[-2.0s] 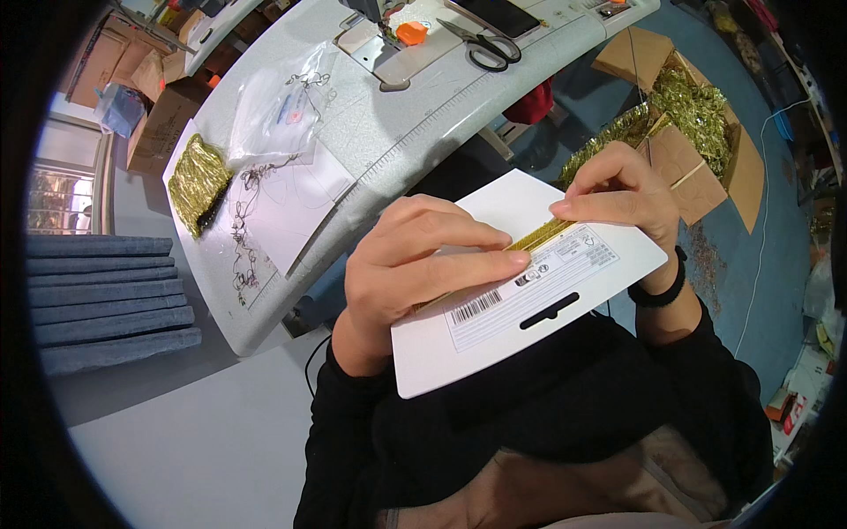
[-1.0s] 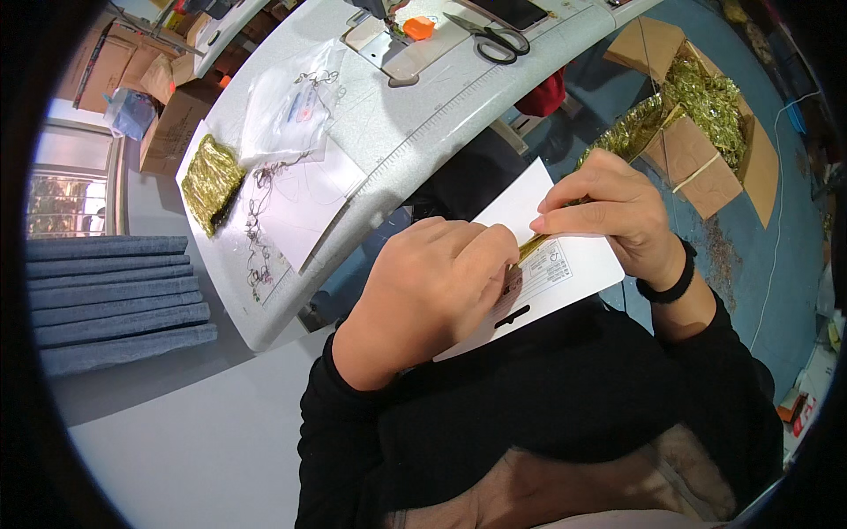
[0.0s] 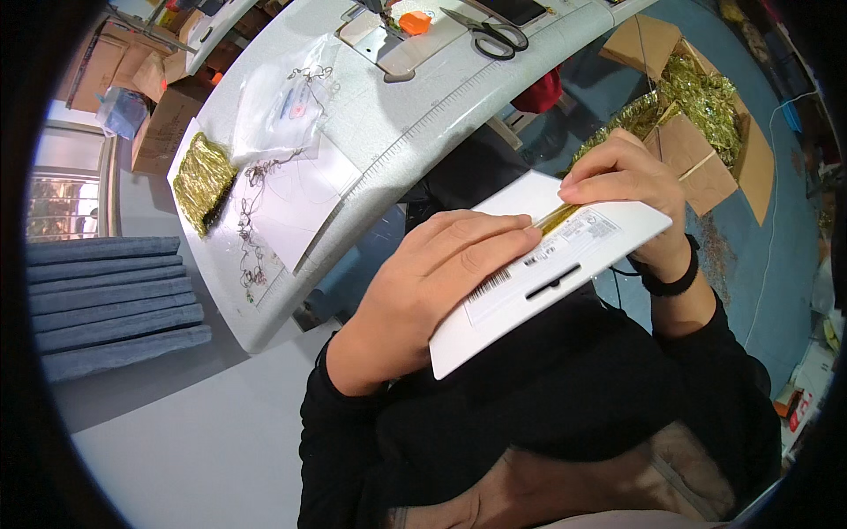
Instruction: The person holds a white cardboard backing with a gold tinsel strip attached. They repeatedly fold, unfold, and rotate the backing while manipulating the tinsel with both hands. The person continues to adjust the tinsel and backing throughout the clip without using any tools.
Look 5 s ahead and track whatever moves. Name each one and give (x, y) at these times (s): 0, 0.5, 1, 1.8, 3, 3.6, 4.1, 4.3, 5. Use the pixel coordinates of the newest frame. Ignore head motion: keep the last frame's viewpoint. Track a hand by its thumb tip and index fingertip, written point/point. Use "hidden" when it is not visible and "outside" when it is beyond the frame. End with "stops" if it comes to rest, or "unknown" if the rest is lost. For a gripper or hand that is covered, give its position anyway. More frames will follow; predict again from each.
white cardboard backing card: (540, 258) (535, 265) (525, 243) (483, 174) (476, 189) (484, 195) (502, 190) (515, 183) (487, 189)
gold tinsel fringe garland: (553, 220) (559, 223) (538, 218) (488, 167) (490, 201) (508, 208) (513, 183) (564, 162) (500, 189)
left hand: (508, 290)/(533, 232) (510, 296)/(531, 243) (489, 280)/(481, 226) (416, 241)/(295, 230) (470, 225)/(463, 199) (481, 230)/(476, 210) (439, 209)/(439, 176) (432, 216)/(399, 180) (475, 209)/(466, 172)
right hand: (573, 238)/(564, 191) (575, 227)/(583, 189) (583, 221)/(598, 186) (571, 194)/(581, 176) (550, 211)/(546, 202) (551, 228)/(552, 212) (585, 192)/(593, 174) (603, 169)/(609, 157) (565, 157)/(568, 148)

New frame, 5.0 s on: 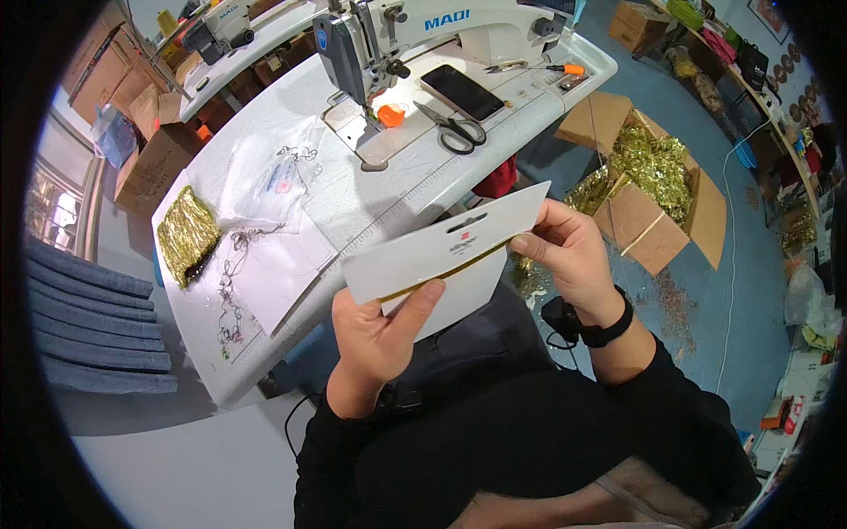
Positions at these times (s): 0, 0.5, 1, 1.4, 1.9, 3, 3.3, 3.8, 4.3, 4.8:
white cardboard backing card: (446, 268) (475, 327) (503, 312) (484, 256) (485, 235) (461, 258) (459, 257) (469, 256) (477, 277) (476, 280)
gold tinsel fringe garland: (457, 268) (487, 296) (505, 312) (489, 250) (485, 232) (468, 246) (465, 246) (473, 245) (478, 263) (478, 266)
left hand: (436, 285)/(430, 255) (491, 274)/(494, 255) (489, 259)/(478, 221) (450, 213)/(414, 183) (445, 211)/(415, 181) (384, 222)/(402, 220) (388, 222)/(399, 224) (406, 231)/(409, 219) (436, 280)/(406, 179) (434, 278)/(408, 192)
right hand: (511, 240)/(514, 232) (509, 268)/(507, 255) (496, 249)/(487, 225) (510, 274)/(507, 231) (535, 264)/(523, 237) (524, 264)/(515, 223) (530, 260)/(524, 233) (532, 249)/(520, 233) (542, 251)/(526, 239) (542, 252)/(527, 240)

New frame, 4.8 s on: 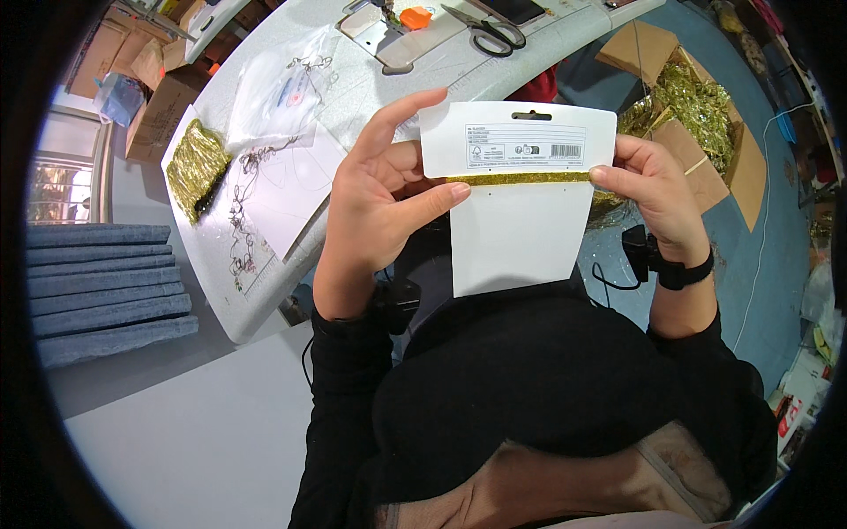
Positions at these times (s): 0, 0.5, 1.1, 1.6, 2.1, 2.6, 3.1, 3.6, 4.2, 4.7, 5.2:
white cardboard backing card: (516, 193) (505, 188) (516, 179) (579, 172) (562, 166) (562, 155) (552, 136) (556, 125) (503, 156) (500, 189) (506, 201)
gold tinsel fringe garland: (519, 177) (518, 172) (530, 177) (564, 143) (562, 123) (548, 153) (550, 208) (535, 110) (510, 156) (499, 169) (502, 184)
left hand: (467, 188)/(435, 87) (478, 173)/(460, 120) (509, 198)/(502, 155) (556, 218)/(581, 177) (555, 201)/(583, 163) (544, 181)/(531, 134) (526, 181)/(524, 157) (552, 194)/(557, 145) (449, 125)/(448, 125) (436, 173)/(389, 78) (433, 185)/(412, 98)
right hand: (592, 168)/(574, 154) (576, 161)/(570, 157) (564, 142)/(573, 150) (571, 140)/(573, 134) (560, 158)/(565, 134) (554, 165)/(562, 154) (541, 183)/(545, 165) (567, 160)/(561, 132) (573, 180)/(558, 159) (569, 175)/(553, 160) (570, 181)/(548, 165)

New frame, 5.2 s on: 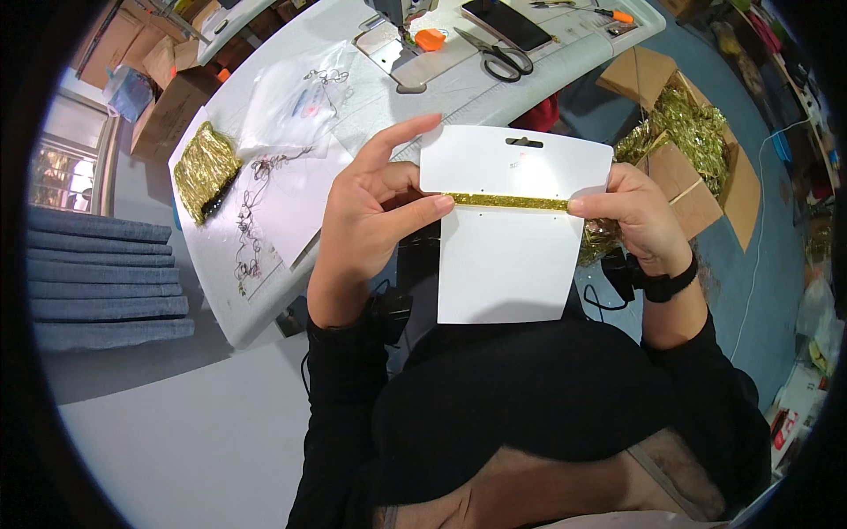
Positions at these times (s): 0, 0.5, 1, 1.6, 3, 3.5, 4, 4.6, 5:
white cardboard backing card: (512, 218) (497, 205) (500, 213) (471, 198) (478, 192) (484, 184) (519, 195) (537, 184) (543, 185)
gold tinsel fringe garland: (510, 202) (511, 203) (521, 222) (494, 204) (501, 194) (517, 182) (536, 170) stops
left hand: (445, 201)/(429, 118) (471, 200)/(468, 176) (493, 228)/(484, 198) (448, 199)/(450, 169) (482, 203)/(472, 174) (489, 195)/(480, 182) (506, 205)/(509, 180) (521, 196)/(524, 182) (524, 204)/(524, 187)
right hand: (572, 201)/(552, 186) (559, 211)/(549, 191) (559, 235)/(561, 221) (558, 210)/(558, 200) (557, 188)/(569, 190) (557, 171)/(577, 184) (550, 178)/(562, 177) (540, 198)/(550, 186) (541, 201)/(549, 191)

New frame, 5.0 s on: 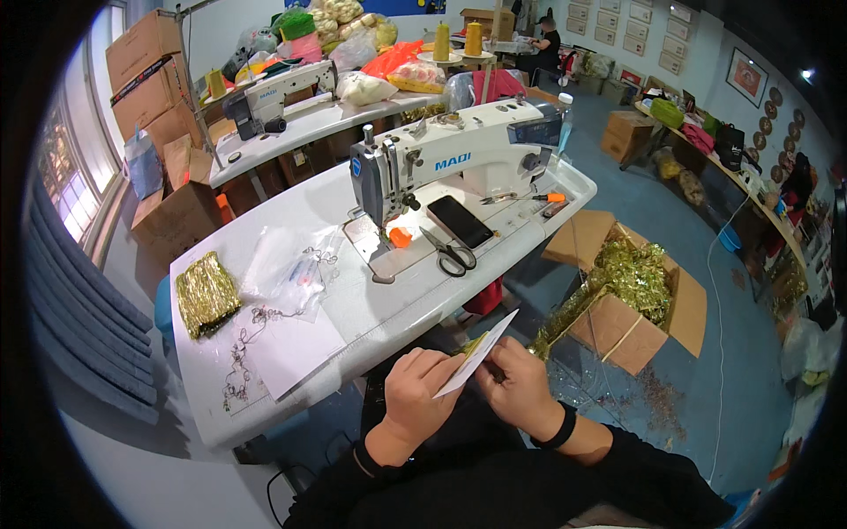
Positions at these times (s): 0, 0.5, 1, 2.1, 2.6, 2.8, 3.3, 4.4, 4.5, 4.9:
white cardboard backing card: (476, 354) (469, 348) (467, 337) (470, 361) (474, 377) (476, 376) (468, 385) (462, 371) stops
gold tinsel fringe garland: (474, 344) (452, 341) (454, 333) (438, 378) (451, 400) (453, 403) (443, 410) (440, 396) stops
left hand: (462, 369)/(462, 356) (449, 371)/(450, 353) (457, 377)/(458, 342) (412, 350)/(408, 328) (421, 376)/(428, 336) (426, 378)/(433, 344) (423, 380)/(426, 351) (448, 371)/(447, 352) stops
right hand: (476, 366)/(481, 358) (445, 394)/(457, 355) (440, 391)/(459, 351) (502, 359)/(486, 339) (509, 350)/(490, 332) (510, 349)/(491, 333) (502, 357)/(482, 340) (490, 362)/(471, 345) (491, 362)/(472, 346) (484, 370)/(468, 355)

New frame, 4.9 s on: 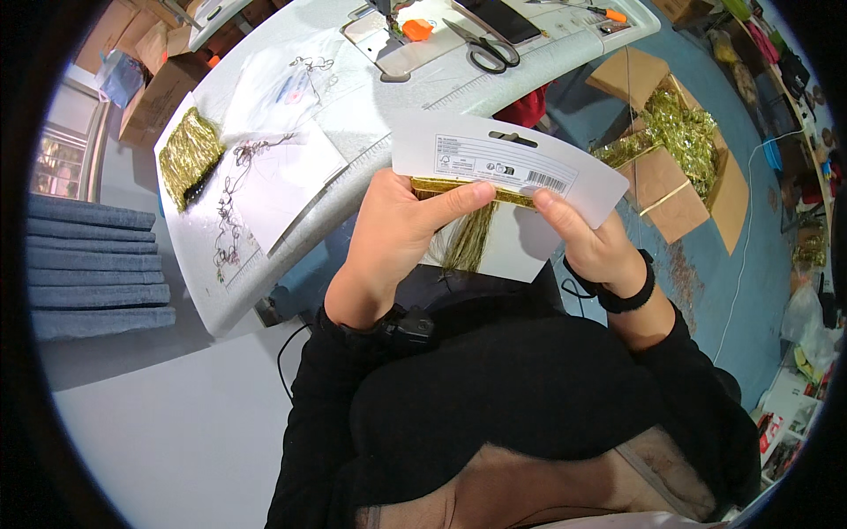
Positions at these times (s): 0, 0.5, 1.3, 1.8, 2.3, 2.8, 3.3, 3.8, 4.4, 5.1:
white cardboard backing card: (500, 192) (486, 197) (484, 197) (497, 245) (500, 255) (501, 248) (497, 252) (498, 242) (491, 234) (483, 211)
gold tinsel fringe garland: (470, 227) (467, 228) (482, 212) (533, 200) (537, 201) (530, 200) (524, 206) (521, 201) (510, 209) (480, 232)
left hand: (487, 191)/(487, 166) (473, 198)/(472, 164) (473, 216)/(463, 185) (478, 249)/(478, 218) (481, 265)/(481, 228) (475, 269)/(472, 231) (463, 269)/(461, 231) (460, 257)/(463, 225) (464, 236)/(457, 219) (461, 226)/(448, 194)
right hand: (535, 199)/(513, 175) (522, 229)/(519, 191) (551, 217)/(576, 204) (569, 223)/(597, 224) (580, 226)/(600, 221) (562, 233)/(581, 215) (560, 237)/(578, 221) (560, 222)/(584, 209) (556, 220)/(569, 205) (560, 223)/(569, 209)

